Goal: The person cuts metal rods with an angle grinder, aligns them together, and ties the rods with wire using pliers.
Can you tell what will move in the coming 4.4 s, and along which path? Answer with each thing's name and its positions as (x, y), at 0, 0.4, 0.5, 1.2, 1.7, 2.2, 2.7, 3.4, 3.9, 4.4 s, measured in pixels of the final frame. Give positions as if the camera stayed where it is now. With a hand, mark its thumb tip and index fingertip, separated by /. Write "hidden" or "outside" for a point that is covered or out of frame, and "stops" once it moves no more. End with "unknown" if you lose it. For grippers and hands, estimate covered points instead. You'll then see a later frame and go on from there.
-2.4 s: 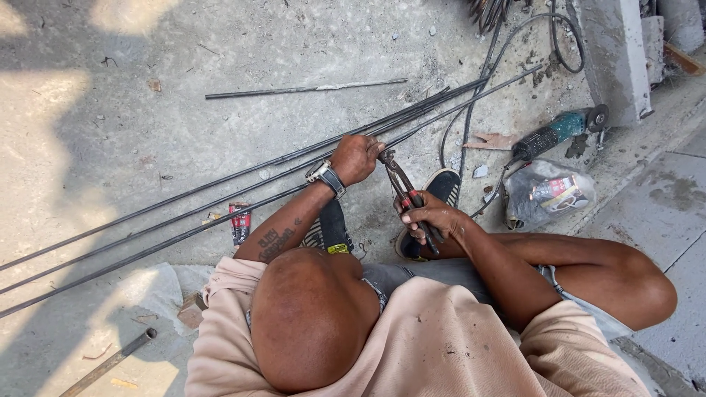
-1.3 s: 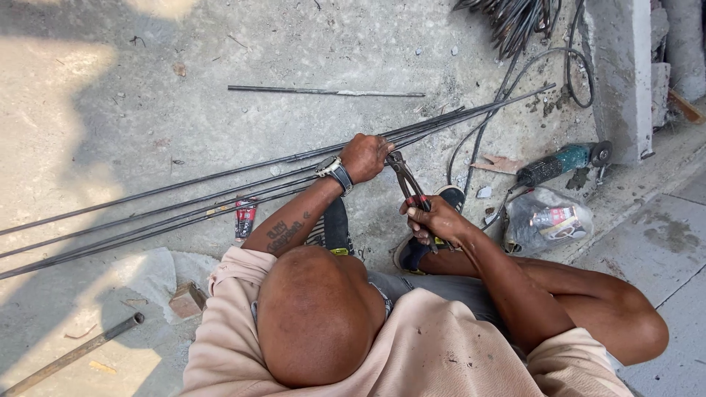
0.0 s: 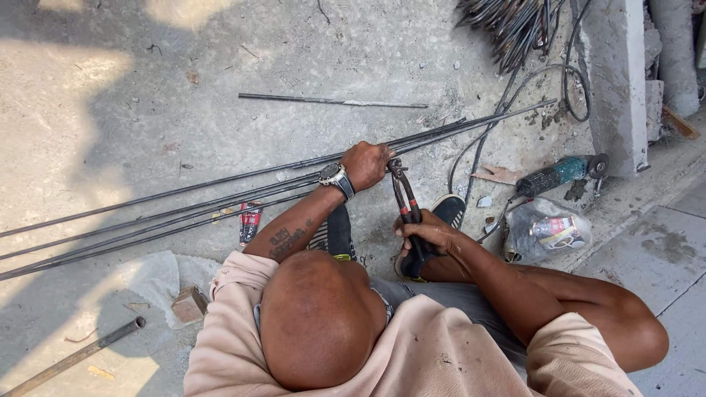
pliers with red and black handles: (407, 203) (399, 205) (403, 205) (380, 179) (305, 119) (301, 132) (310, 139) (260, 144) (372, 167) (396, 150)
bundle of long steel rods: (298, 181) (292, 183) (294, 184) (263, 189) stops
thin tie wire: hidden (394, 171) (397, 171) (390, 190) (372, 174) (368, 191) (340, 170) (324, 201) (366, 203) (378, 197)
left hand: (391, 152)/(384, 157) (388, 154)/(378, 162) (387, 154)/(376, 163) (377, 139)/(388, 145) (288, 78)/(300, 91) (286, 87)/(296, 102) (307, 102)/(312, 112) (227, 97)/(240, 116) (362, 138)/(364, 148) (369, 160)/(369, 157)
right hand: (400, 230)/(402, 227) (407, 217)/(398, 225) (420, 214)/(398, 228) (384, 220)/(374, 195) (405, 212)/(394, 224) (403, 228)/(389, 233) (348, 180)/(353, 176) (351, 225)/(349, 241) (362, 207)/(373, 181) (396, 175)/(388, 148)

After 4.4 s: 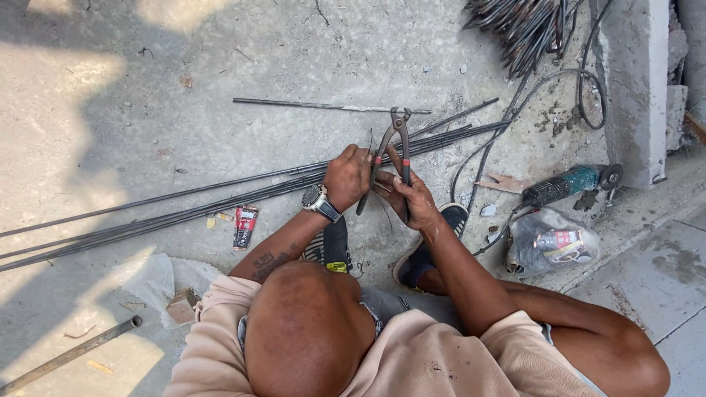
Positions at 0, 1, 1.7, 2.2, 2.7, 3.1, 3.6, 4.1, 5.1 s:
pliers with red and black handles: (392, 154) (423, 41) stops
bundle of long steel rods: (281, 184) (277, 180) (292, 171) (302, 168) (300, 171) (311, 167) (304, 169) (296, 174) (255, 180)
thin tie wire: (377, 198) (386, 168) (383, 193) (388, 190) (384, 182) (389, 183) (389, 182) (391, 184) (355, 199)
left hand: (369, 160)/(369, 157) (338, 161)/(339, 156) (338, 159)/(337, 156) (348, 159)/(341, 156) (340, 161)/(334, 162) (340, 154)/(338, 166) (341, 160)/(335, 160) (342, 175)/(335, 166) (336, 159)/(334, 150)
right hand: (396, 177)/(389, 148) (391, 169)/(387, 172) (421, 129)/(412, 129) (430, 130)/(423, 133) (431, 133)/(430, 134) (433, 136)/(435, 133) (432, 134)/(438, 135) (431, 130)/(427, 127) (350, 164)/(346, 166)

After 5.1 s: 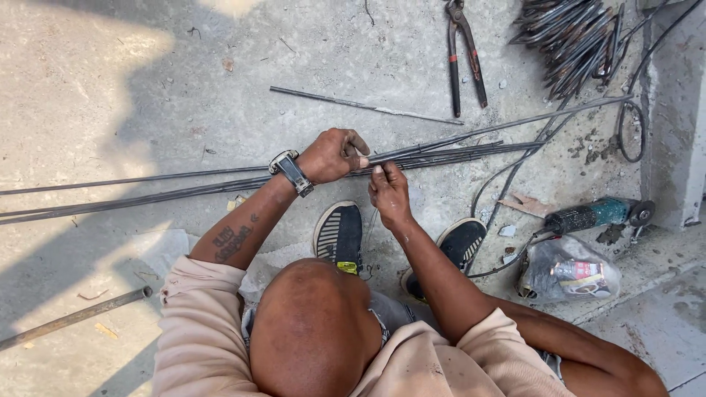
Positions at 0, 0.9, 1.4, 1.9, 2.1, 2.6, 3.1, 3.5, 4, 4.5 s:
pliers with red and black handles: (463, 55) (463, 55) (463, 55) (463, 55) (463, 55) (474, 70) (406, 183) (395, 189) (389, 194) (396, 195)
long spliced steel rod: (342, 165) (341, 154) (351, 146) (354, 150) (346, 139) (343, 142) (346, 138) (347, 142) (347, 142) (352, 140)
thin tie wire: (375, 204) (389, 212) (390, 204) (384, 163) (402, 169) (406, 191) (392, 173) (387, 159) (383, 158) (390, 153)
left hand: (364, 163)/(363, 153) (368, 150)/(374, 139) (385, 141)/(376, 140) (386, 144)/(378, 144) (377, 133)/(368, 133) (378, 133)/(370, 135) (378, 131)/(371, 131) (381, 134)/(376, 134) stops
right hand: (376, 168)/(371, 170) (376, 151)/(372, 160) (383, 162)/(373, 165) (377, 167)/(372, 176) (407, 142)/(405, 146) (470, 97)/(475, 98) (427, 226)/(412, 195) (414, 228)/(400, 202) (395, 216)/(395, 192) (398, 231)/(392, 207)

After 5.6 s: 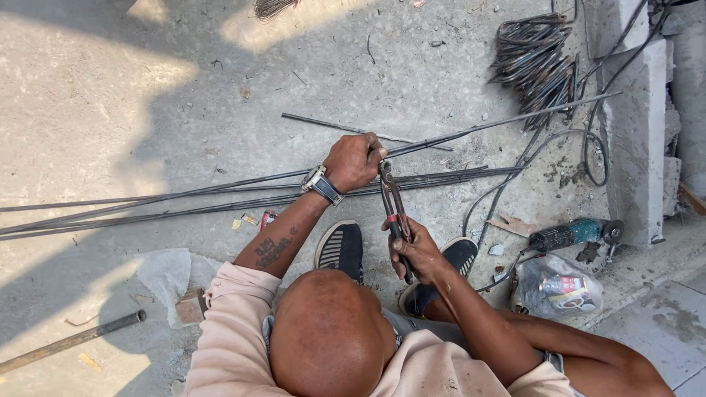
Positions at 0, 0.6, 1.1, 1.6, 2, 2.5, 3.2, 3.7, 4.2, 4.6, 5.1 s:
pliers with red and black handles: (395, 214) (397, 215) (407, 204) (392, 212) (399, 212) (428, 220) (473, 195) (462, 212) (477, 209) (457, 204) (436, 209)
thin tie wire: (387, 176) (389, 177) (424, 203) (375, 208) (385, 173) (370, 155) (312, 156) (354, 137) (450, 123) (476, 119) (434, 154)
left hand: (384, 153)/(377, 153) (386, 154)/(379, 155) (384, 153)/(377, 155) (380, 150)/(373, 153) (383, 150)/(375, 153) (374, 151)/(369, 147) (406, 174)/(411, 164) (447, 183)/(453, 175) (496, 181)/(510, 175) (505, 176)/(516, 172) (480, 194)/(477, 194)
right hand: (395, 238)/(383, 234) (406, 223)/(390, 239) (398, 234)/(401, 231) (389, 233)/(389, 229) (417, 226)/(385, 240) (428, 241)/(411, 239) (480, 234)/(461, 211) (478, 242)/(460, 197) (494, 236)/(480, 210) (473, 226)/(472, 216) (458, 215)/(464, 212)

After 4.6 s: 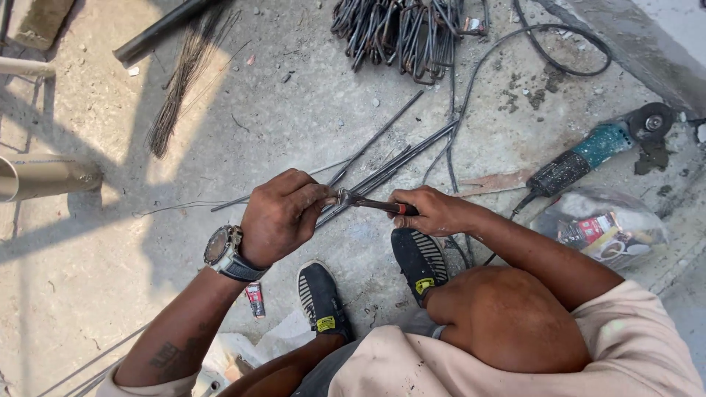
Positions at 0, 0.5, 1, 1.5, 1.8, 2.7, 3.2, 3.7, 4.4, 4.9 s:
pliers with red and black handles: (382, 205) (397, 203) (481, 135) (480, 138) (480, 138) (480, 138) (480, 138) (480, 138) (479, 138) (364, 188)
long spliced steel rod: (335, 179) (335, 179) (335, 179) (299, 199) (297, 194) (292, 196) (291, 198) (290, 201) (287, 200) (293, 190)
thin tie wire: (210, 204) (260, 214) (348, 212) (333, 200) (327, 189) (345, 214) (340, 220) (323, 192) (343, 217) (333, 202)
left hand: (325, 201)/(330, 192) (358, 205)/(356, 207) (320, 170)/(322, 167) (311, 192)/(302, 186) (309, 189)/(302, 180) (307, 187)/(305, 177) (310, 185)/(305, 186) (309, 186)/(305, 190) (307, 187)/(303, 189) (309, 178)/(304, 178)
right hand: (393, 228)/(394, 214) (411, 204)/(418, 196) (449, 160)/(462, 148) (351, 198)/(351, 200) (339, 193)/(340, 194) (314, 185)/(315, 190) (317, 201)/(315, 203) (319, 187)/(323, 186) (468, 153)/(484, 139) (391, 206)/(370, 193)

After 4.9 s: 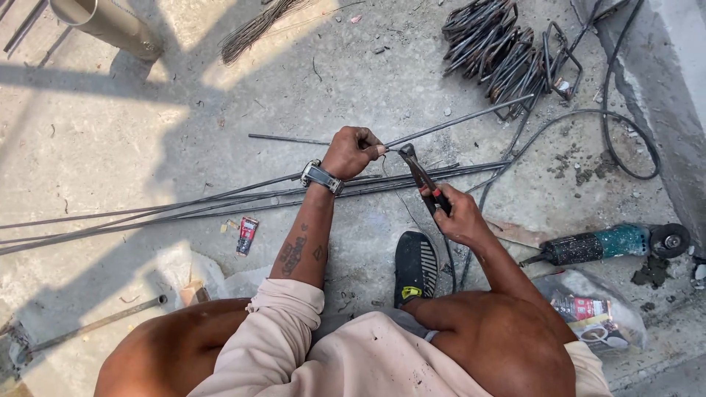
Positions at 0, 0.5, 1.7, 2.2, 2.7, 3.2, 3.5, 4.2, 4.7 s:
pliers with red and black handles: (426, 184) (405, 191) (400, 184) (403, 174) (398, 192) (398, 198) (398, 196) (420, 210) (478, 206)
long spliced steel rod: (353, 159) (349, 160) (352, 155) (349, 152) (352, 155) (355, 158) (357, 159) (351, 163) (364, 180)
thin tie wire: (392, 182) (389, 192) (384, 167) (382, 156) (384, 161) (385, 162) (387, 162) (399, 191) (407, 211)
left hand: (383, 151)/(378, 149) (380, 151)/(375, 150) (379, 146)/(374, 144) (378, 141)/(373, 142) (380, 145)/(375, 147) (382, 147)/(377, 149) (384, 148)/(379, 150) (378, 153)/(374, 145) (418, 188)/(420, 183)
right hand: (441, 212)/(429, 192) (417, 216)/(410, 203) (403, 215)/(417, 186) (418, 195)/(421, 168) (396, 212)/(386, 204) (397, 223)/(396, 224) (391, 220)/(396, 211) (414, 225)/(413, 217) (463, 213)/(470, 210)

